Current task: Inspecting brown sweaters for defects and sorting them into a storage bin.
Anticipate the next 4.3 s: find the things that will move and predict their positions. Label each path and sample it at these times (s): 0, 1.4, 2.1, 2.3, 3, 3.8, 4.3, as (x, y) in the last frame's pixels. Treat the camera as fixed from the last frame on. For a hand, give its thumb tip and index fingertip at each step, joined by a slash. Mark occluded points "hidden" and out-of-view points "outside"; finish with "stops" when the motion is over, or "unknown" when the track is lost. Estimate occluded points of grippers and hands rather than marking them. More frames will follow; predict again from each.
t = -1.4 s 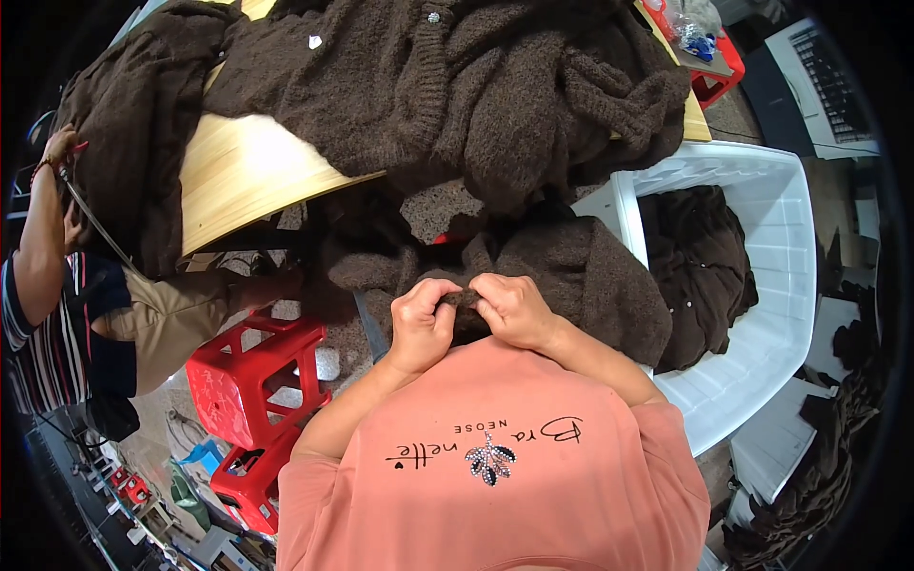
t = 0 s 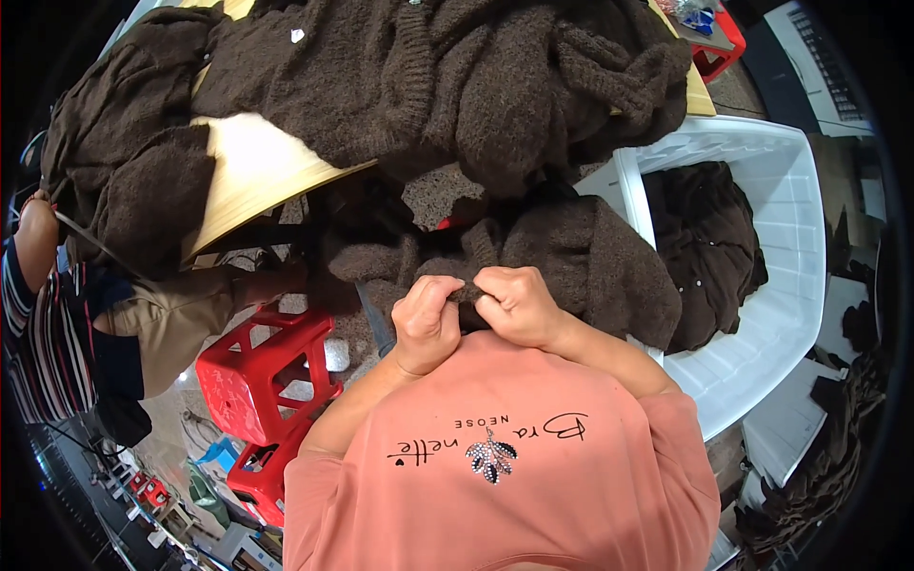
brown knit cardigan: (514, 264) (532, 252) (512, 265) (509, 266) (510, 261) (522, 250) (520, 248)
left hand: (445, 297)/(458, 283) (459, 290)/(454, 280) (434, 275)/(440, 269) (413, 268)/(417, 261) (403, 256)/(411, 246) (471, 282)/(478, 283) (470, 288)/(472, 277)
right hand: (487, 292)/(486, 293) (468, 283)/(465, 270) (494, 271)/(497, 251) (516, 276)/(514, 266) (510, 303)/(510, 285) (498, 297)/(495, 287) (487, 292)/(487, 289)

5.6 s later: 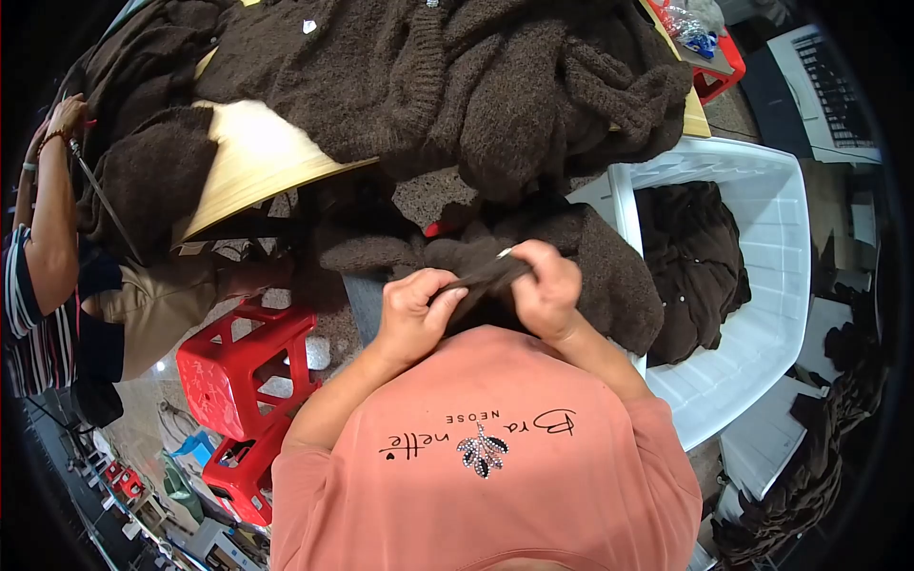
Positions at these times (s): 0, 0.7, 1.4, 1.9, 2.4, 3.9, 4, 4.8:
left hand: (453, 290)/(451, 284) (458, 293)/(453, 289) (408, 271)/(410, 264) (370, 267)/(379, 258) (475, 292)/(481, 288) (450, 283)/(451, 276) (451, 283)/(453, 278) (428, 277)/(432, 268)
right hand: (519, 265)/(514, 252) (478, 285)/(479, 282) (538, 281)/(526, 256) (575, 265)/(562, 245) (494, 310)/(493, 303) (485, 289)/(479, 281) (485, 288)/(483, 283) (525, 273)/(511, 250)

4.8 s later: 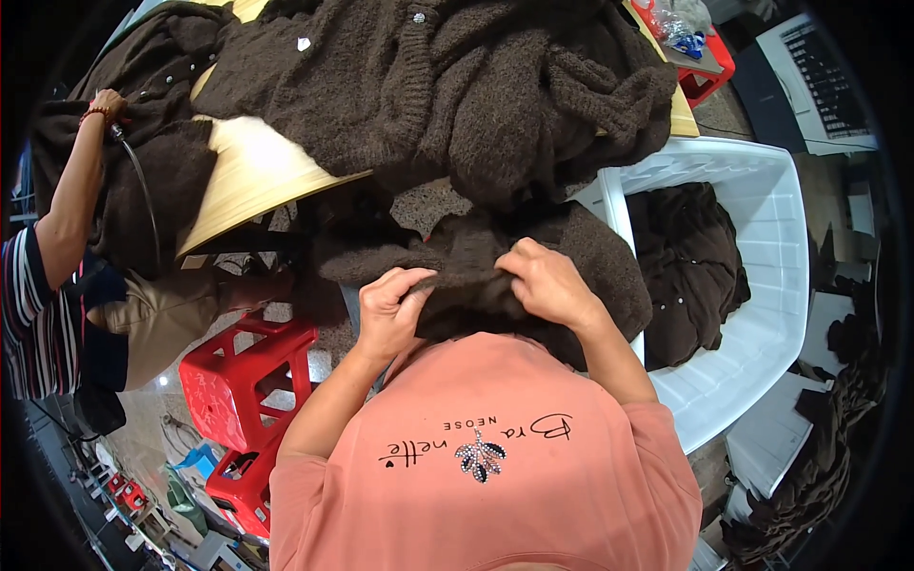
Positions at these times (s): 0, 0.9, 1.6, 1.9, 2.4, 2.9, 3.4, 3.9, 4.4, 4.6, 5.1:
brown knit cardigan: (493, 268) (502, 269) (517, 263) (524, 271) (528, 279) (507, 247) (519, 256) (514, 257) (540, 280) (536, 266) (618, 287)
left hand: (422, 285)/(426, 276) (410, 275)/(413, 271) (473, 302)/(475, 296) (464, 301)/(472, 292) (464, 300)/(471, 291) (454, 287)/(459, 277) (455, 288)/(462, 283) (477, 313)/(474, 303) (487, 257)/(497, 243) (441, 219)/(451, 192) (516, 330)/(520, 314)
right hand: (518, 280)/(503, 257) (522, 302)/(515, 280) (483, 320)/(479, 312) (483, 310)/(479, 305) (479, 302)/(478, 299) (482, 292)/(470, 274) (485, 293)/(478, 283) (529, 288)/(522, 273) (509, 348)/(500, 356) (521, 310)/(507, 314) (475, 318)/(470, 305)

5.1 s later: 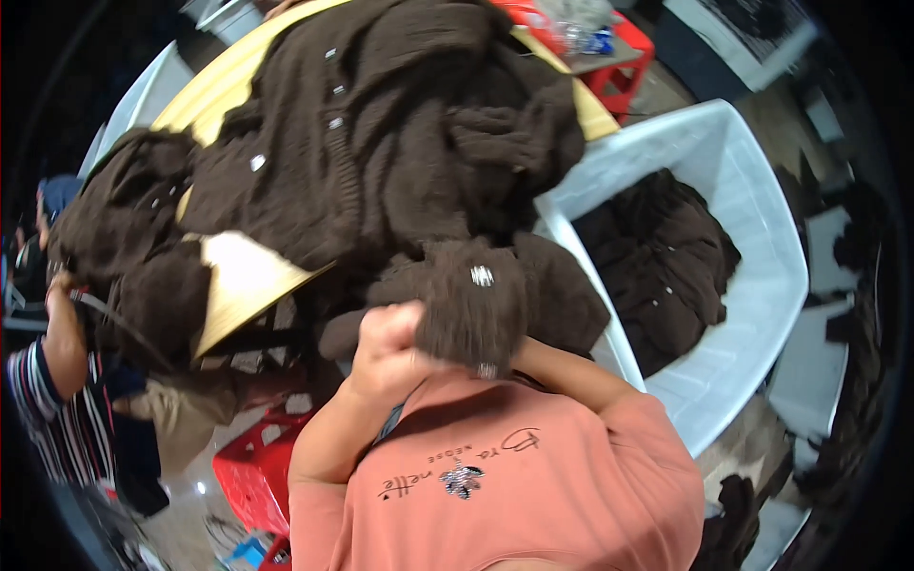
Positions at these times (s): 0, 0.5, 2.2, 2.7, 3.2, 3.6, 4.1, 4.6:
brown knit cardigan: (486, 300) (671, 241) (667, 265) stops
brown knit cardigan: (340, 140) (340, 140) (334, 251) (420, 418) (438, 339) (430, 332) (428, 329) (422, 333)
left hand: (445, 359)/(447, 346) (422, 241)/(392, 203) (199, 269)/(202, 261) (248, 384)/(250, 375) (427, 337)/(427, 328) (444, 337)/(438, 330) (434, 331)/(431, 326) (443, 339)/(443, 336)
right hand: (448, 364)/(444, 354) (643, 261)/(633, 261) (592, 390)/(576, 389) (648, 309)/(643, 276) (497, 337)/(506, 323) (447, 333)/(444, 332) stops

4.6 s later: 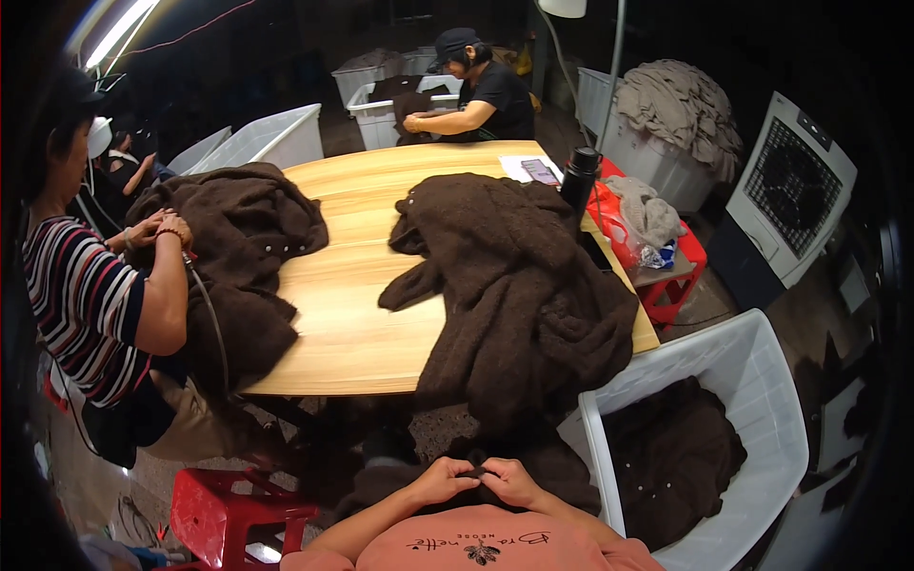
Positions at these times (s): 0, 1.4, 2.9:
left hand: (477, 481)/(477, 480) (368, 417)/(371, 414) (454, 463)/(459, 456)
right hand: (482, 475)/(483, 476) (529, 476)/(521, 467) (466, 472)/(461, 456)

